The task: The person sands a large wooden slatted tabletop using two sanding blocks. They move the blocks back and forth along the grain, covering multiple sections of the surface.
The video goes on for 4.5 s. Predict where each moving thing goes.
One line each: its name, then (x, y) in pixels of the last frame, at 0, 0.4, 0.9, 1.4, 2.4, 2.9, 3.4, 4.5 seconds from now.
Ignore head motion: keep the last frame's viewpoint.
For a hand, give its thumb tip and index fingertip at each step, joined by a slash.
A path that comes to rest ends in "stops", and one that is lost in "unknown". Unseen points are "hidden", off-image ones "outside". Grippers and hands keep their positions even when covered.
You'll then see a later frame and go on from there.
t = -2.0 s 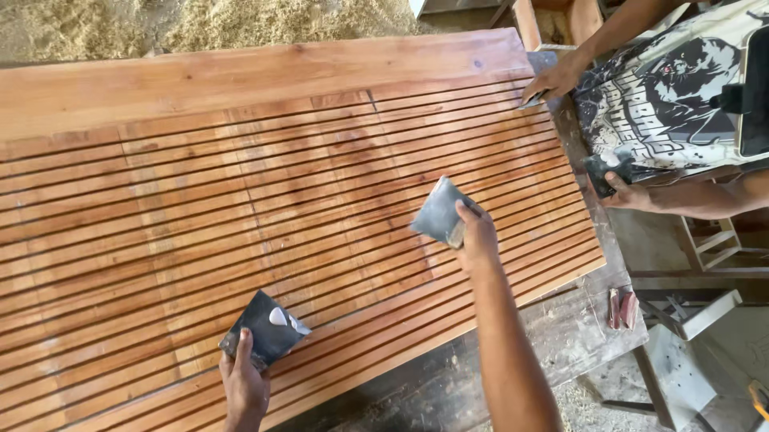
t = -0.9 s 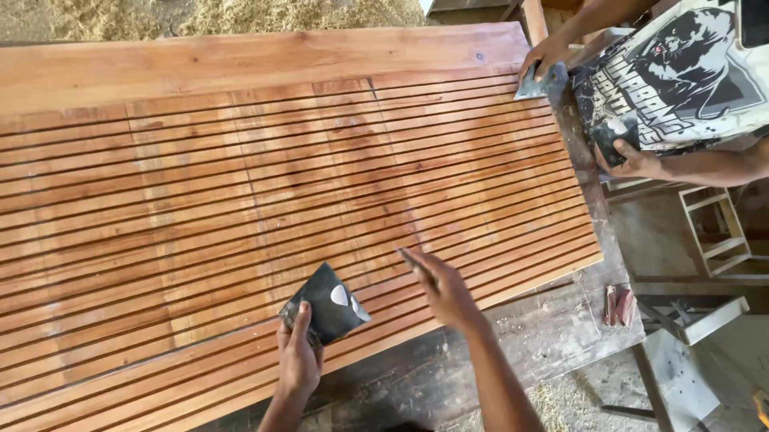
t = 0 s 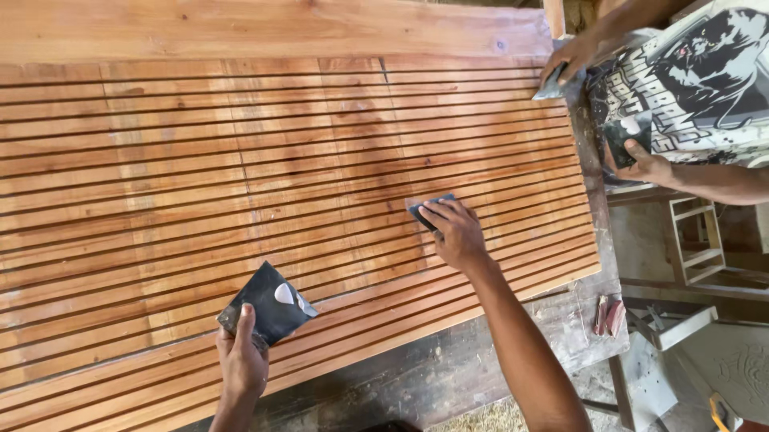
dark metal scraper with putty blob: (267, 306) (260, 317) (265, 331) (266, 331) (275, 334) (277, 344) (294, 367) (358, 306)
plain metal scraper with wooden grip: (430, 211) (412, 208) (398, 214) (403, 219) (407, 219) (401, 217) (402, 207) (430, 320)
left hand: (246, 308)/(258, 317) (238, 318)/(251, 315) (240, 335)/(250, 323) (242, 334)/(252, 325) (251, 337)/(262, 325) (253, 350)/(263, 337) (272, 376)/(282, 363) (337, 301)/(348, 295)
right hand: (439, 231)/(424, 208) (416, 220)/(415, 205) (407, 226)/(396, 206) (415, 230)/(399, 208) (409, 242)/(393, 212) (406, 240)/(394, 212) (413, 229)/(403, 201) (453, 338)/(417, 331)

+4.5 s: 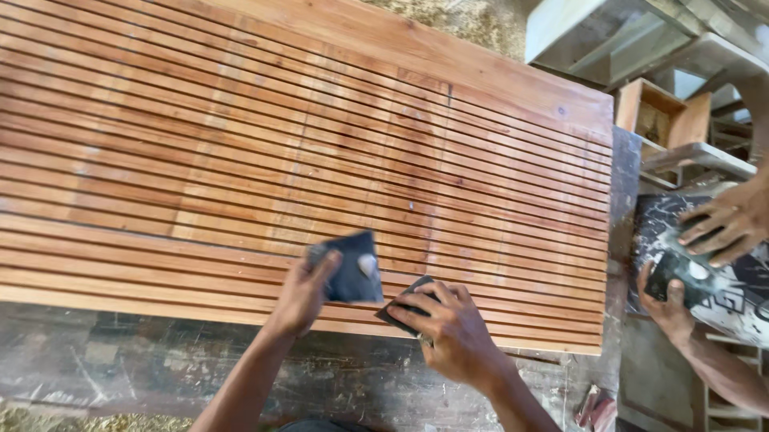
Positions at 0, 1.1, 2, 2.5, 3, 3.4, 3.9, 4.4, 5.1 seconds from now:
dark metal scraper with putty blob: (348, 268) (260, 163) (264, 167) stops
plain metal scraper with wooden grip: (407, 306) (447, 216) (444, 212) (445, 203) (442, 213) (465, 207) (444, 208) (448, 214) (451, 200)
left hand: (332, 253)/(343, 255) (244, 162)/(252, 173) (251, 163)/(259, 177) stops
right hand: (423, 332)/(391, 310) (454, 225)/(446, 213) (455, 218)/(441, 210) (464, 200)/(442, 200) (445, 219)/(441, 211) (469, 213)/(454, 196) (446, 215)/(444, 200) (454, 229)/(444, 209) (451, 207)/(444, 193)

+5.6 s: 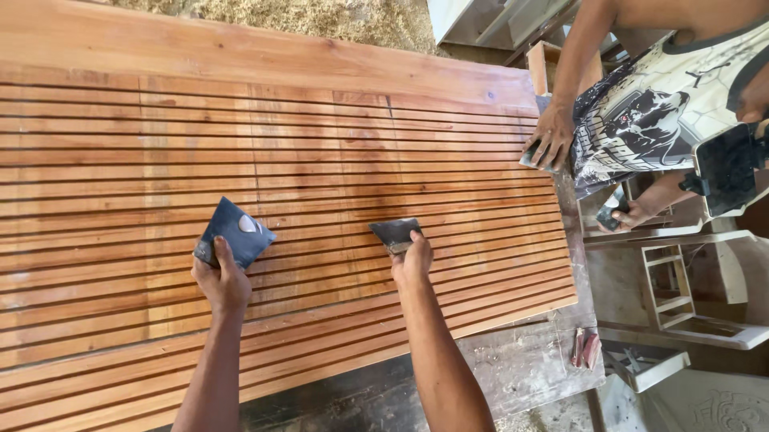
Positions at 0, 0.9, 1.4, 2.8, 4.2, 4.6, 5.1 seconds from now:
dark metal scraper with putty blob: (234, 235) (233, 239) (235, 235) (357, 268) (231, 210) stops
plain metal scraper with wooden grip: (396, 234) (461, 188) (421, 201) (409, 279) (415, 203) (421, 211) (431, 196)
left hand: (221, 238)/(231, 251) (219, 237)/(228, 242) (221, 239)/(230, 242) (338, 269)/(347, 270) (214, 215)/(222, 220) (217, 213)/(225, 220) (220, 210)/(228, 218)
right hand: (415, 232)/(412, 228) (480, 185)/(474, 178) (432, 204)/(417, 195) (416, 299)/(406, 274) (421, 210)/(413, 197) (423, 228)/(414, 207) (432, 199)/(429, 188)

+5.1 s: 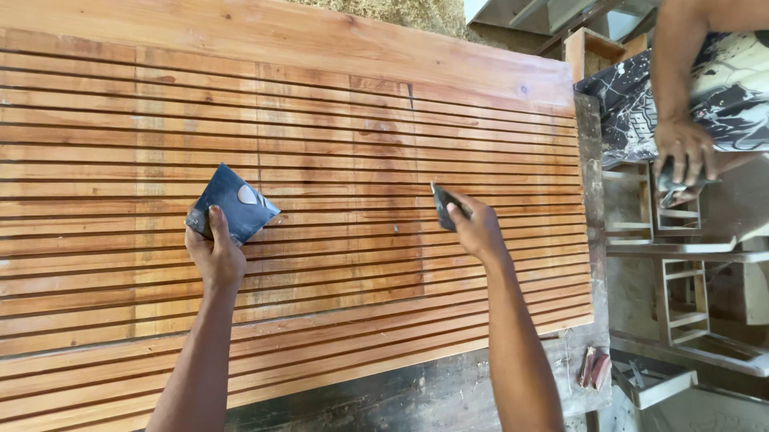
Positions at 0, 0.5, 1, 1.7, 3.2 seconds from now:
plain metal scraper with wooden grip: (446, 206) (396, 230) (398, 219) (439, 219) (428, 196)
right hand: (447, 210)/(445, 197) (418, 228)/(412, 222) (423, 217)/(418, 212) (460, 224)/(451, 218) (437, 199)/(424, 197)

